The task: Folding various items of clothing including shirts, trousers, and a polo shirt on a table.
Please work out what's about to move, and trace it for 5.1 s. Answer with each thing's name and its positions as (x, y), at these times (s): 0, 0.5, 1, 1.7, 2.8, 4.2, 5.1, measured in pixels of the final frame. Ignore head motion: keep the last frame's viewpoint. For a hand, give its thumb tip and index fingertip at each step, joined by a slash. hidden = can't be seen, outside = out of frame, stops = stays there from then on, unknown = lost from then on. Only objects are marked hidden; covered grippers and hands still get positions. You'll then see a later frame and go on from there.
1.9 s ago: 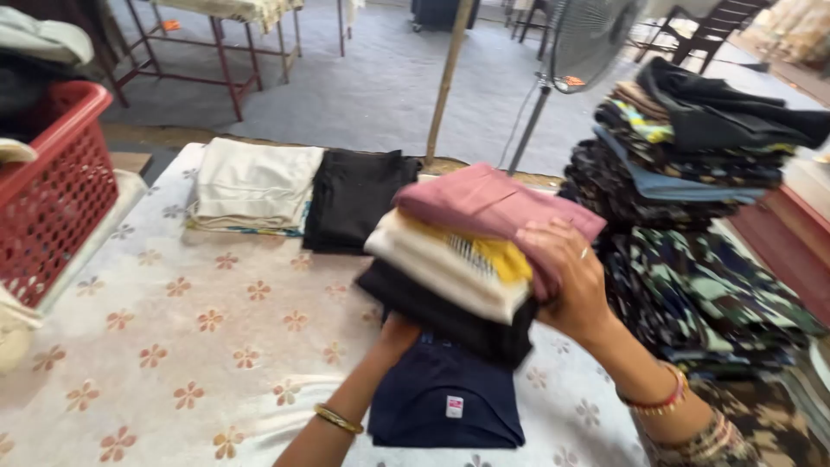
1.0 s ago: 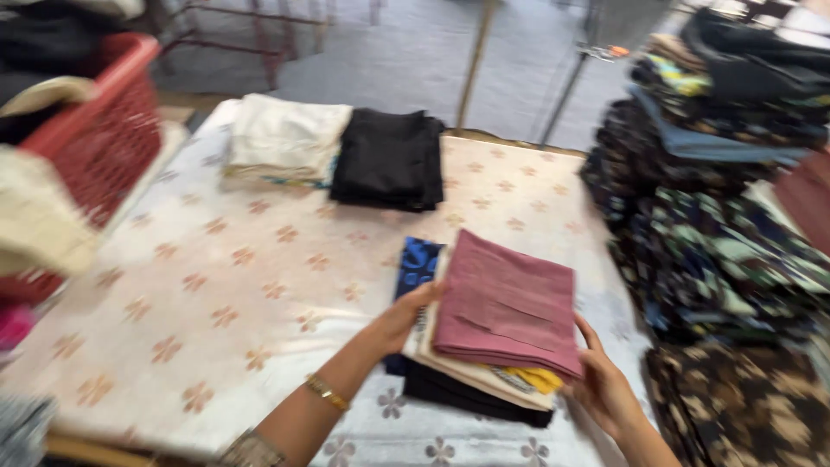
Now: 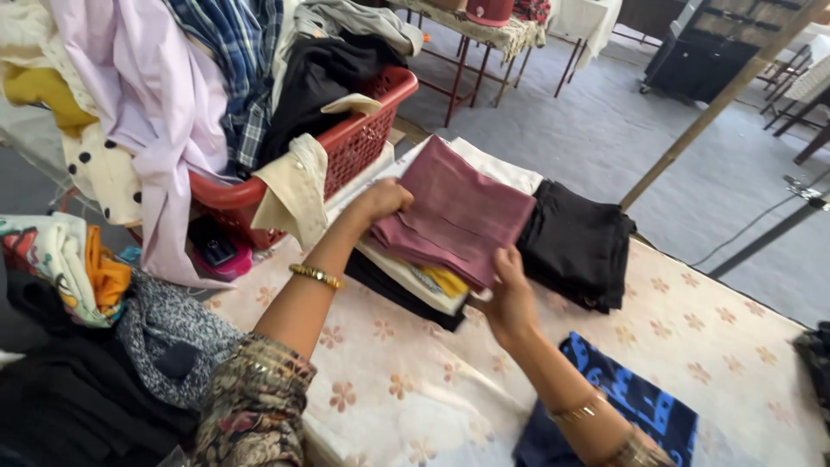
folded clothes stack with mauve top: (444, 223) (386, 199) (378, 210) (381, 204) stops
folded clothes stack with white top: (499, 169) (499, 169) (499, 169) (499, 169) (486, 185) (421, 159) (426, 153)
stack of folded black trousers: (577, 244) (577, 244) (577, 244) (577, 244) (577, 244) (577, 244) (557, 240)
left hand: (407, 203)/(405, 199) (400, 175)/(405, 140) (414, 215)/(402, 189) (427, 210)/(417, 175) (472, 185)/(474, 193) (409, 169)/(385, 176) (528, 228)/(498, 224)
right hand: (501, 254)/(494, 243) (402, 233)/(423, 218) (402, 247)/(419, 220) (637, 403)/(647, 367) (628, 408)/(643, 378) (625, 400)/(639, 370) (622, 396)/(636, 368)

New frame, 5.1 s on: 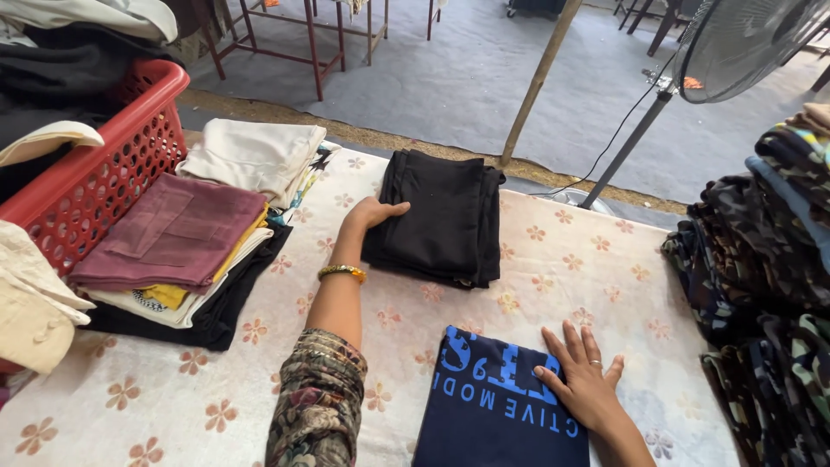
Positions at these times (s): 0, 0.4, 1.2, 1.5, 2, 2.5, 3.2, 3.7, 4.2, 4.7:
stack of folded black trousers: (436, 217) (438, 218) (440, 214) (415, 179) (369, 188) stops
navy T-shirt with blue print: (503, 409) (503, 409) (503, 409) (503, 409) (503, 409) (503, 409) (506, 404) outside (569, 217) (502, 222)
left hand: (406, 208)/(378, 209) (404, 208)/(380, 193) (404, 221)/(379, 193) (372, 183)/(358, 157) (322, 203)/(294, 183) (378, 240)/(362, 214) (460, 321)/(439, 285) (467, 465)/(481, 398) (494, 192)/(496, 153) (449, 234)/(447, 219)
right hand: (538, 371)/(546, 333) (537, 376)/(547, 337) (461, 218)/(484, 192) (431, 188)/(457, 145) (395, 206)/(425, 172) (538, 354)/(541, 313) (566, 375)/(594, 336) outside/(602, 451) (645, 233)/(643, 205) (535, 264)/(542, 251)

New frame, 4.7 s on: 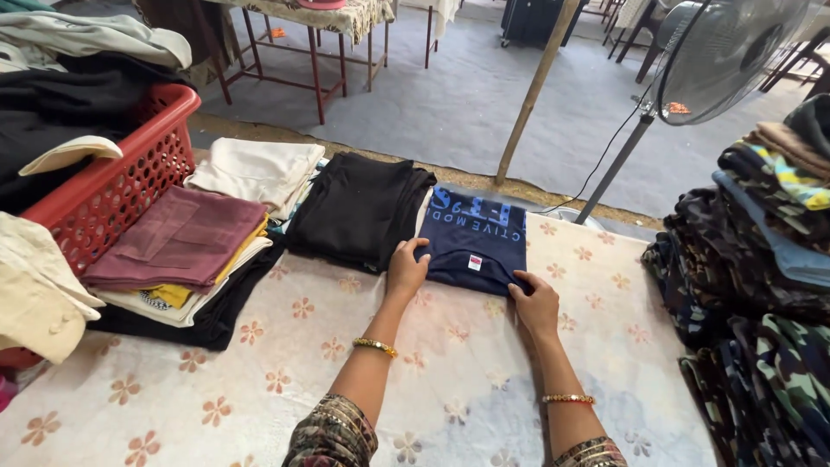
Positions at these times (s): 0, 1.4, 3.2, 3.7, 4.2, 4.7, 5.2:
navy T-shirt with blue print: (472, 243) (476, 251) (464, 274) stops
black polo shirt with white lettering: (58, 117) (58, 117) (58, 117) (58, 117) (9, 125) outside (362, 419)
left hand: (428, 256)/(425, 242) (466, 230)/(452, 206) unknown
right hand: (510, 284)/(517, 271) (503, 244)/(517, 224) (522, 440)/(520, 398) (521, 444)/(519, 400) (520, 443)/(520, 400) (519, 446)/(518, 404) (521, 458)/(520, 418)

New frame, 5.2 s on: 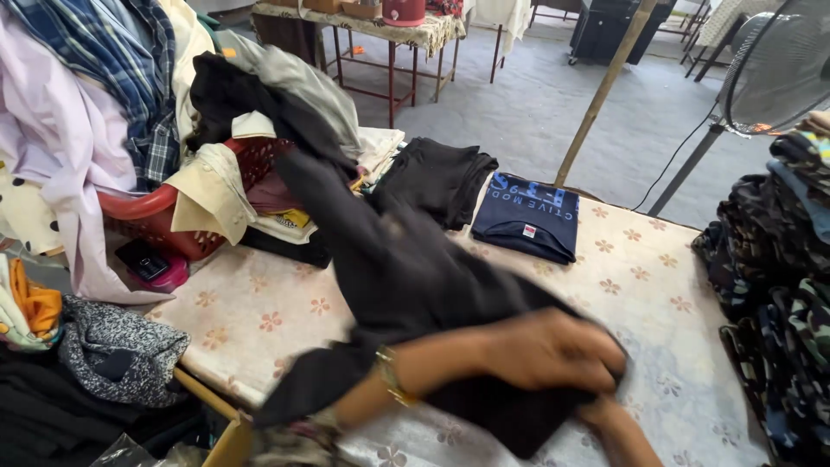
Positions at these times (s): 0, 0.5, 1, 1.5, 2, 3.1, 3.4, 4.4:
black polo shirt with white lettering: (434, 311) (638, 359) (620, 366) (508, 362) (499, 349) (513, 358) (521, 370) (528, 297)
left hand: (602, 384)/(610, 374) (539, 284)/(542, 277) (485, 293)/(502, 281) (389, 251)/(390, 243) (436, 250)/(423, 236) (381, 360)/(409, 290) (391, 336)/(404, 312) (382, 303)/(383, 287)
right hand: (559, 370)/(561, 341) (601, 397)/(602, 370) (662, 370)/(662, 344) (630, 349)/(625, 332) (499, 414)/(497, 391) (666, 445)/(661, 383) (671, 447)/(660, 406) (744, 430)/(731, 406)

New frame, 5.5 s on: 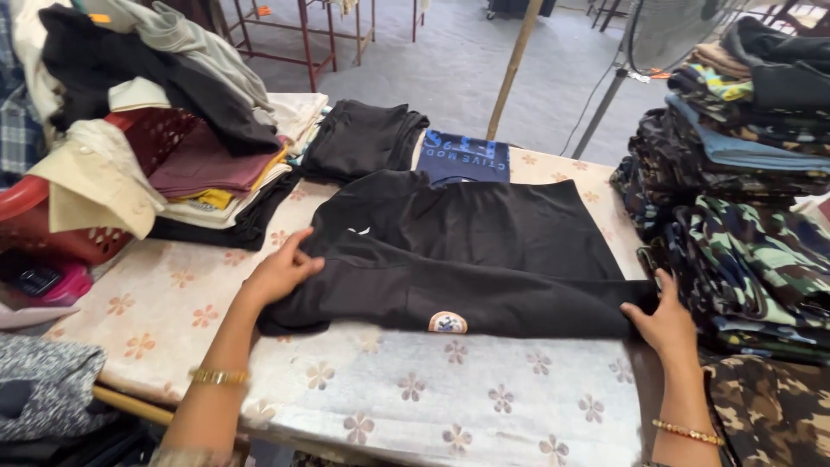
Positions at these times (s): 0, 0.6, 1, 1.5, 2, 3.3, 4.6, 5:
black polo shirt with white lettering: (460, 259) (455, 266) (453, 261) (443, 284) (441, 289) (461, 279) (449, 296) (449, 294)
left hand: (320, 264)/(309, 231) (312, 309)/(309, 272) (245, 239)/(254, 226) (270, 293)/(282, 271) (275, 292)/(279, 279) (242, 331)/(279, 304) (316, 264)/(319, 246) (307, 297)/(310, 280)
right hand: (629, 300)/(665, 266) (626, 317)/(642, 284) (625, 329)/(635, 287) (627, 348)/(632, 308) (608, 342)/(604, 319) (639, 365)/(625, 349) (538, 326)/(531, 311) (538, 323)/(530, 307)

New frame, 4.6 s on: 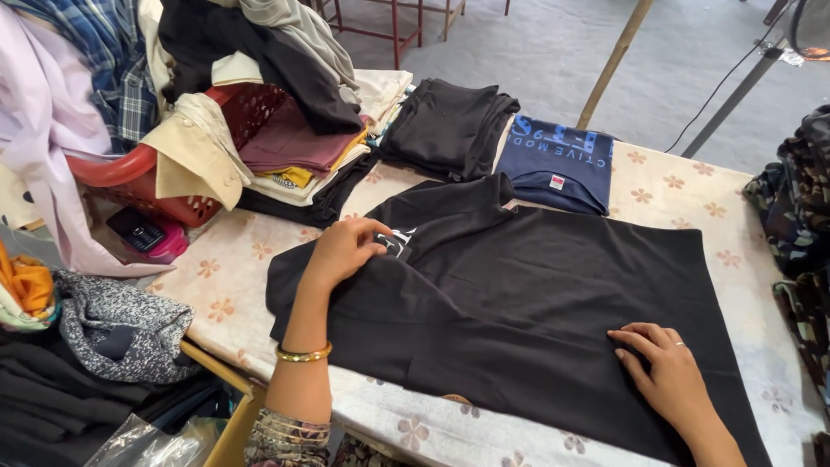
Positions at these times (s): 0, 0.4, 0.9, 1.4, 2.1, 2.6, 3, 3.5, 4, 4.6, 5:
black polo shirt with white lettering: (519, 305) (519, 301) (514, 300) (513, 307) (516, 312) (513, 306) (510, 301) (516, 308) (495, 305) (486, 300) (492, 304)
left hand: (383, 252)/(387, 234) (371, 283)/(376, 266) (365, 252)/(372, 244) (384, 208)/(397, 192) (418, 244)/(424, 227) (350, 303)/(371, 288) (343, 278)/(347, 269) (349, 283)/(359, 274) (387, 309)/(395, 276) (441, 190)/(435, 178) (430, 188)/(424, 187)
right hand: (619, 353)/(614, 335) (620, 351)/(613, 330) (615, 352)/(608, 334) (609, 352)/(602, 333) (608, 354)/(602, 335) (584, 355)/(572, 331) (449, 304)/(447, 273) (561, 338)/(559, 307) (683, 368)/(685, 326) (625, 323)/(632, 293) (628, 327)/(635, 298)

